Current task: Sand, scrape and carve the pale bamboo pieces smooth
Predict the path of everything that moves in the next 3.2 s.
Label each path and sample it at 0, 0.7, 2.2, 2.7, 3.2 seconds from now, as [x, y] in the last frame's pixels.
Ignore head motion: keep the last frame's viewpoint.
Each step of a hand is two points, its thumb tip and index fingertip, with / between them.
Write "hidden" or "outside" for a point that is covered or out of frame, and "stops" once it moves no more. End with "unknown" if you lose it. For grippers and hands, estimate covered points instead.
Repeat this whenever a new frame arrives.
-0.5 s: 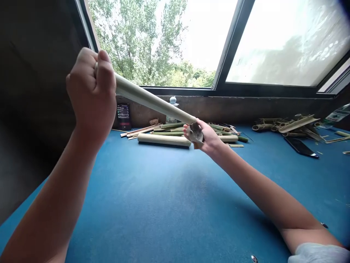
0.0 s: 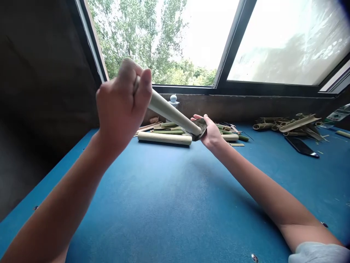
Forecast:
pale bamboo tube: [168, 111] [181, 113] [166, 121] [169, 108] [138, 96]
worn piece of sandpaper: [200, 130] [207, 126] [198, 138] [195, 137] [192, 135]
left hand: [148, 71]/[143, 90] [164, 93]/[162, 99] [139, 93]/[139, 109] [139, 84]/[142, 101] [156, 99]/[151, 104]
right hand: [205, 115]/[197, 116] [208, 109]/[200, 120] [190, 127]/[192, 134] unknown

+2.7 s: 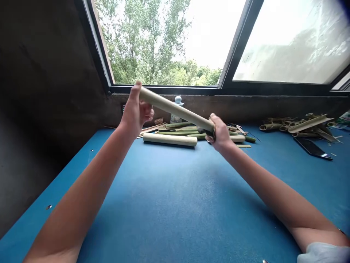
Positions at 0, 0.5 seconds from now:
pale bamboo tube: [176, 110] [148, 99]
left hand: [147, 87]/[150, 104] [166, 102]/[160, 107]

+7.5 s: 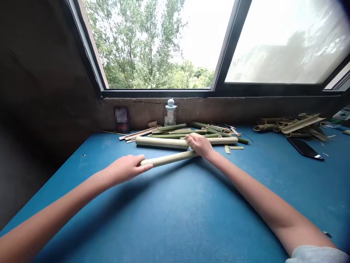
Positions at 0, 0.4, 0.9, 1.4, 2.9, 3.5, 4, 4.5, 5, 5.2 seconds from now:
pale bamboo tube: [171, 159] [170, 168] [169, 170] [172, 169] [167, 166] [167, 166] [171, 173] [170, 178] [170, 175] [170, 175]
worn piece of sandpaper: [190, 138] [160, 166] [193, 154] [202, 154] [186, 151] [189, 150] [190, 156] [184, 157] stops
left hand: [153, 168]/[141, 171] [147, 183]/[139, 184] [148, 186]/[139, 186] [149, 187]/[141, 187] [121, 125]/[116, 116] [132, 149]/[134, 150] [154, 191]/[161, 182] [155, 202]/[164, 195] stops
right hand: [188, 136]/[190, 145] [163, 171]/[157, 165] [195, 147]/[193, 147] [196, 155]/[195, 147] [184, 167]/[177, 152] [192, 156]/[187, 149] [195, 165]/[190, 147] [172, 180]/[165, 166] [184, 167]/[179, 151] [187, 163]/[180, 151]

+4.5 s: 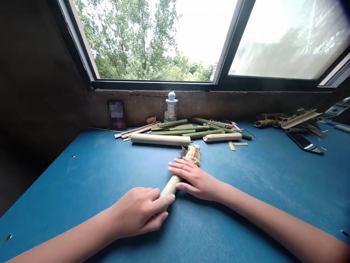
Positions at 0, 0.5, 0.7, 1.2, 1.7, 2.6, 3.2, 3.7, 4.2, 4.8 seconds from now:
pale bamboo tube: [176, 180] [176, 176] [175, 176] [180, 173] [177, 180] [182, 183] [179, 177] [170, 175] stops
worn piece of sandpaper: [191, 156] [189, 153] [189, 153] [163, 182] [174, 163] [185, 158] [219, 121] [180, 136] [181, 138] [220, 118]
thicker pale bamboo tube: [161, 140] [161, 140] [161, 140] [161, 140] [161, 140] [161, 140] [161, 140] [161, 140] [158, 140] [176, 117]
left hand: [163, 211]/[173, 201] [161, 209]/[172, 200] [161, 211]/[172, 201] [166, 217]/[173, 207] [167, 220]/[173, 209] [168, 225]/[176, 213] [156, 201]/[166, 191] [133, 152]/[138, 142] [138, 147]/[138, 137] [152, 131]/[143, 120]
right hand: [179, 182]/[169, 166] [190, 166]/[183, 148] [193, 161]/[184, 148] [174, 189]/[161, 180] [181, 169]/[171, 167] [188, 164]/[182, 167] [219, 113]/[222, 109] [177, 144]/[174, 139] [180, 143]/[178, 137] [223, 110]/[219, 110]

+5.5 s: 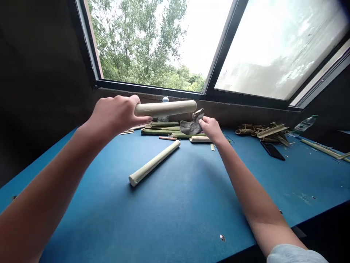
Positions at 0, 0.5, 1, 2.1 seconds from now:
worn piece of sandpaper: [192, 125] [197, 138] [205, 125] [206, 132]
thicker pale bamboo tube: [163, 109] [171, 128] [174, 121] [178, 127]
left hand: [150, 120]/[134, 111] [155, 134]/[143, 123] [156, 130]/[145, 119] [164, 135]/[155, 127]
right hand: [198, 120]/[200, 124] [200, 130]/[200, 131] [212, 108]/[204, 113] [208, 114]/[207, 120]

